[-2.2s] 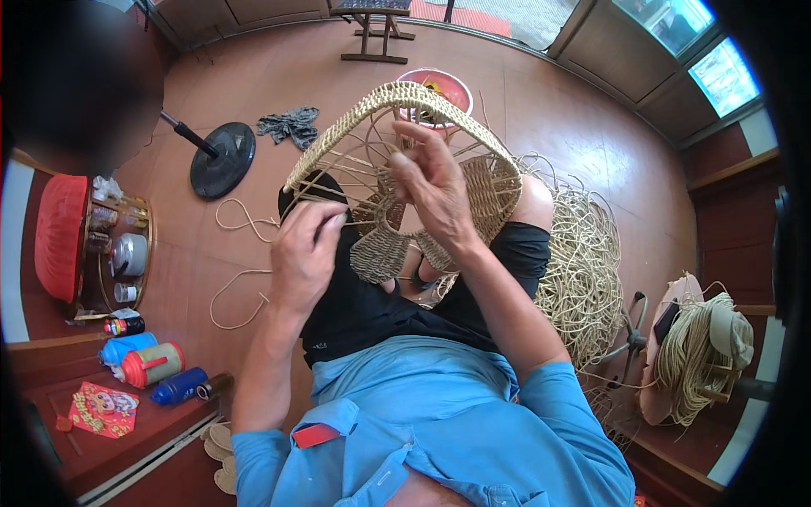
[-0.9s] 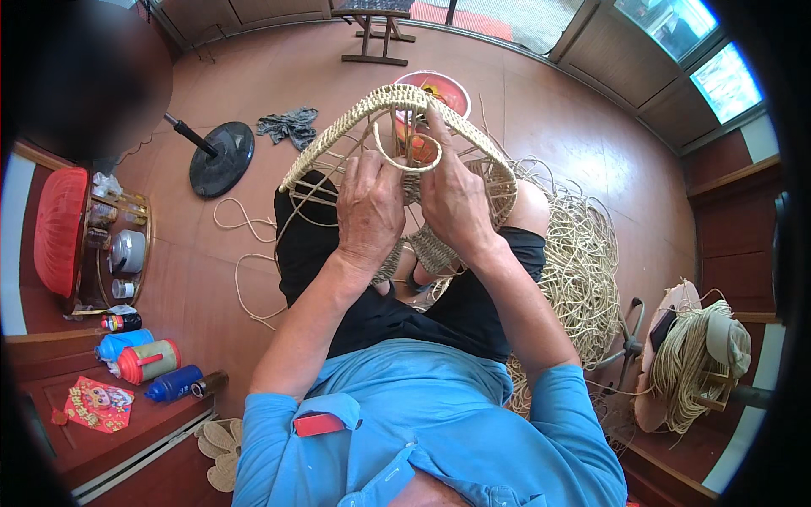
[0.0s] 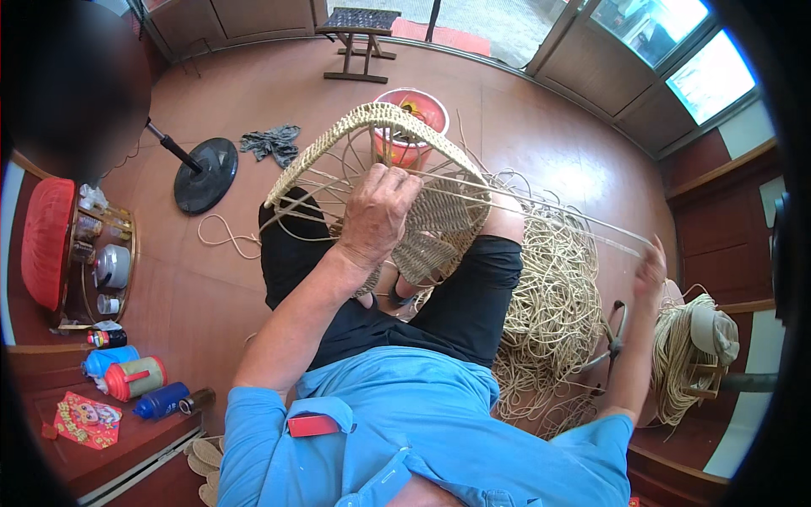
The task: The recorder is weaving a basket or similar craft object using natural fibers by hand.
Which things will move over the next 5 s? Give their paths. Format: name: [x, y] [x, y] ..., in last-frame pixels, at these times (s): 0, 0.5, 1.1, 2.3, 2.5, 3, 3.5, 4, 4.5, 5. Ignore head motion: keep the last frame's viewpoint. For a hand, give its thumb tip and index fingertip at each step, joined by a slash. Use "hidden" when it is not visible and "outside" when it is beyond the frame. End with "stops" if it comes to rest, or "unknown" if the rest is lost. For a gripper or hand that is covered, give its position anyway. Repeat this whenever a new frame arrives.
long fiber weaving strand: [545, 209] [547, 304] [482, 236] [486, 272] [494, 253] [388, 175] [261, 234] [289, 326] [361, 299] [367, 288]
left hand: [408, 193]/[418, 181] [415, 190]/[417, 182] [411, 182]/[411, 176] [405, 179]/[409, 164] [418, 167]/[417, 160] [354, 174]/[355, 166] [91, 301]/[97, 309] [131, 400]/[132, 406] [319, 270]/[323, 255] [316, 315]/[313, 301]
right hand: [650, 246]/[652, 232] [680, 392]/[674, 389] [609, 312]/[619, 298] [591, 308]/[596, 307] [577, 292]/[589, 281] [424, 212]/[422, 194] [401, 191]/[407, 187] [422, 191]/[425, 183] [413, 181]/[423, 180] [410, 189]/[414, 189]

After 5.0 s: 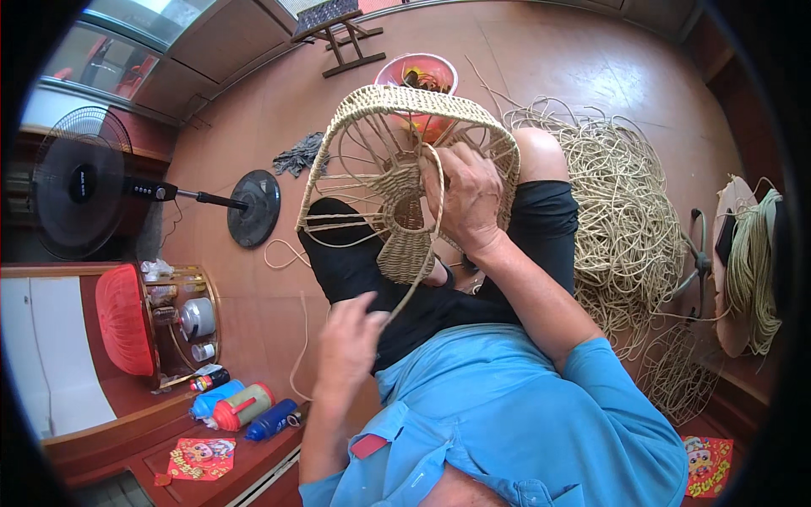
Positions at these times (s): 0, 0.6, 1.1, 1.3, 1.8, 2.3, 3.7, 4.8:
long fiber weaving strand: [418, 276] [460, 205] [405, 222] [420, 231] [428, 208] [442, 201] [389, 295] [311, 318]
left hand: [379, 315]/[374, 302] [413, 145]/[405, 129] [323, 174]/[319, 168] [312, 122]/[311, 113] [373, 145]/[360, 141] [385, 155]/[370, 149] [257, 302]/[248, 289] [216, 415]/[229, 417]
right hand: [425, 163]/[430, 161] [422, 162]/[425, 157] [413, 189]/[397, 166] [413, 201]/[393, 166] [411, 199]/[397, 159] [409, 196]/[399, 161] [371, 180]/[356, 142] [361, 175]/[320, 135]

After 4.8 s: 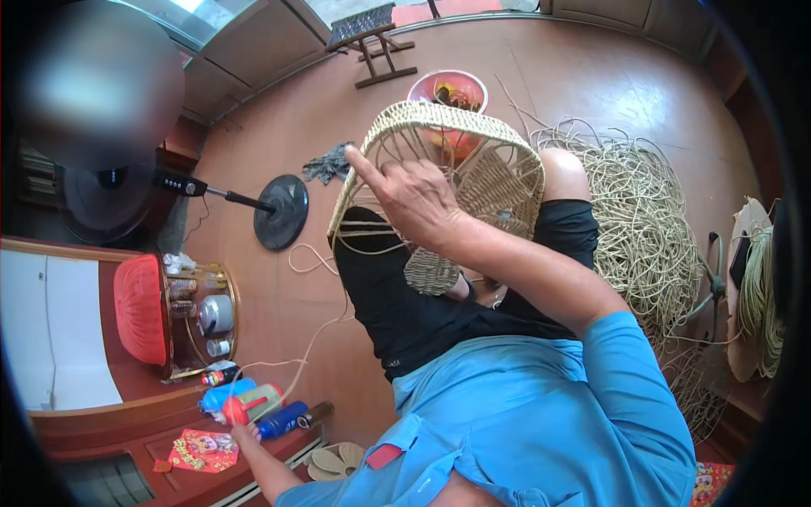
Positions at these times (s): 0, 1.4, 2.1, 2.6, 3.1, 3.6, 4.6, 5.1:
long fiber weaving strand: [323, 327] [440, 141] [397, 95] [520, 143] [622, 199] [618, 247] [419, 165] [510, 175]
left hand: [219, 416]/[232, 418] [418, 174]/[412, 170] [420, 186]/[420, 173] [452, 177]/[455, 161] [464, 164]/[462, 158] [447, 159]/[443, 152] [379, 177]/[375, 172] [395, 123]/[393, 117]
right hand: [390, 186]/[355, 145] [478, 129]/[488, 107] [435, 165]/[430, 106] [578, 138]/[575, 105] [767, 279]/[766, 274] [741, 331]/[746, 317] [454, 204]/[436, 176] [440, 213]/[421, 169]

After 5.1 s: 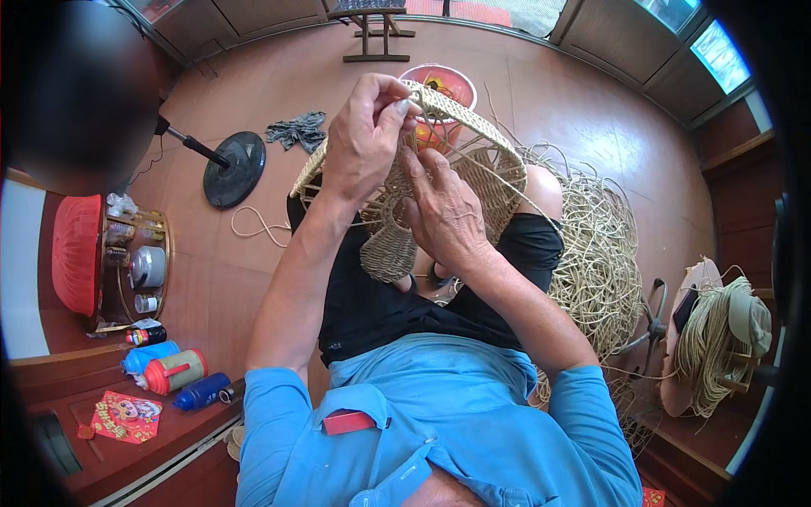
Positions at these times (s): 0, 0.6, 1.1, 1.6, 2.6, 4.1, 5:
long fiber weaving strand: [501, 180] [506, 183] [264, 198] [242, 274] [269, 347] [287, 269] [544, 161]
left hand: [402, 97]/[400, 90] [397, 145]/[384, 134] [182, 232]/[171, 230] [142, 422]/[139, 418] [183, 363]/[180, 360] [406, 162]/[408, 152] [447, 163]/[448, 154]
right hand: [417, 200]/[411, 150] [419, 194]/[413, 157] [383, 169]/[388, 164] [371, 162]/[360, 117] [362, 157]/[344, 110] [433, 153]/[435, 94] [633, 183]/[635, 163]

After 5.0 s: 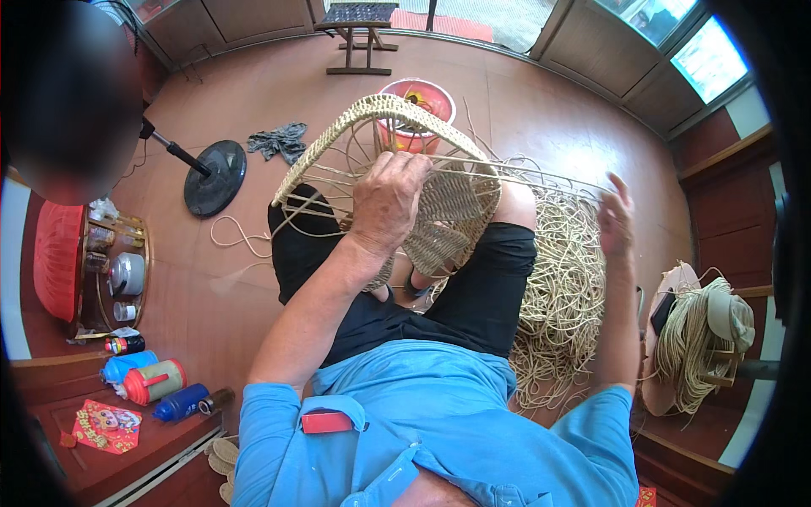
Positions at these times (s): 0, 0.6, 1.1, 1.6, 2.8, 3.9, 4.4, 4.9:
long fiber weaving strand: [520, 174] [550, 252] [524, 229] [512, 234] [267, 252] [469, 211] [457, 219] [385, 201]
left hand: [426, 175]/[427, 166] [428, 170]/[424, 162] [425, 165]/[419, 157] [428, 154]/[424, 144] [101, 352]/[111, 355] [426, 237]/[427, 224] [418, 151]/[416, 138] [346, 159]/[341, 152]
right hand: [606, 193]/[609, 174] [661, 352]/[659, 357] [654, 372]/[656, 372] [621, 335]/[626, 333] [422, 174]/[427, 169] [428, 167]/[435, 160] [424, 172]/[424, 161] [408, 189]/[404, 163]

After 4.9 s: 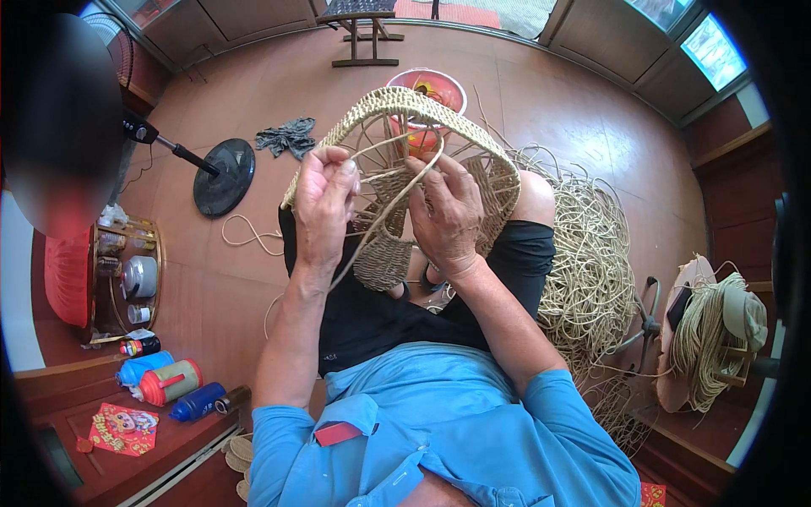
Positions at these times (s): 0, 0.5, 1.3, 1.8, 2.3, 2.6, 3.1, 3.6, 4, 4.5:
long fiber weaving strand: [395, 200] [393, 201] [423, 190] [263, 187] [226, 266] [236, 334] [267, 335] [236, 375] [411, 133] [383, 101]
left hand: [352, 160]/[347, 152] [393, 97]/[394, 89] [367, 159]/[358, 144] [168, 236]/[158, 230] [114, 397]/[115, 397] [135, 426]/[135, 423] [234, 320]/[233, 315] [330, 215]/[329, 206] [387, 171]/[388, 159] [399, 162]/[398, 152]
right hand: [419, 186]/[414, 160] [402, 202]/[399, 154] [401, 193]/[400, 162] [368, 174]/[373, 166] [358, 170]/[351, 131] [359, 160]/[339, 112] [357, 166]/[339, 114] [392, 150]/[383, 129] [447, 141]/[436, 127] [434, 162]/[443, 106]

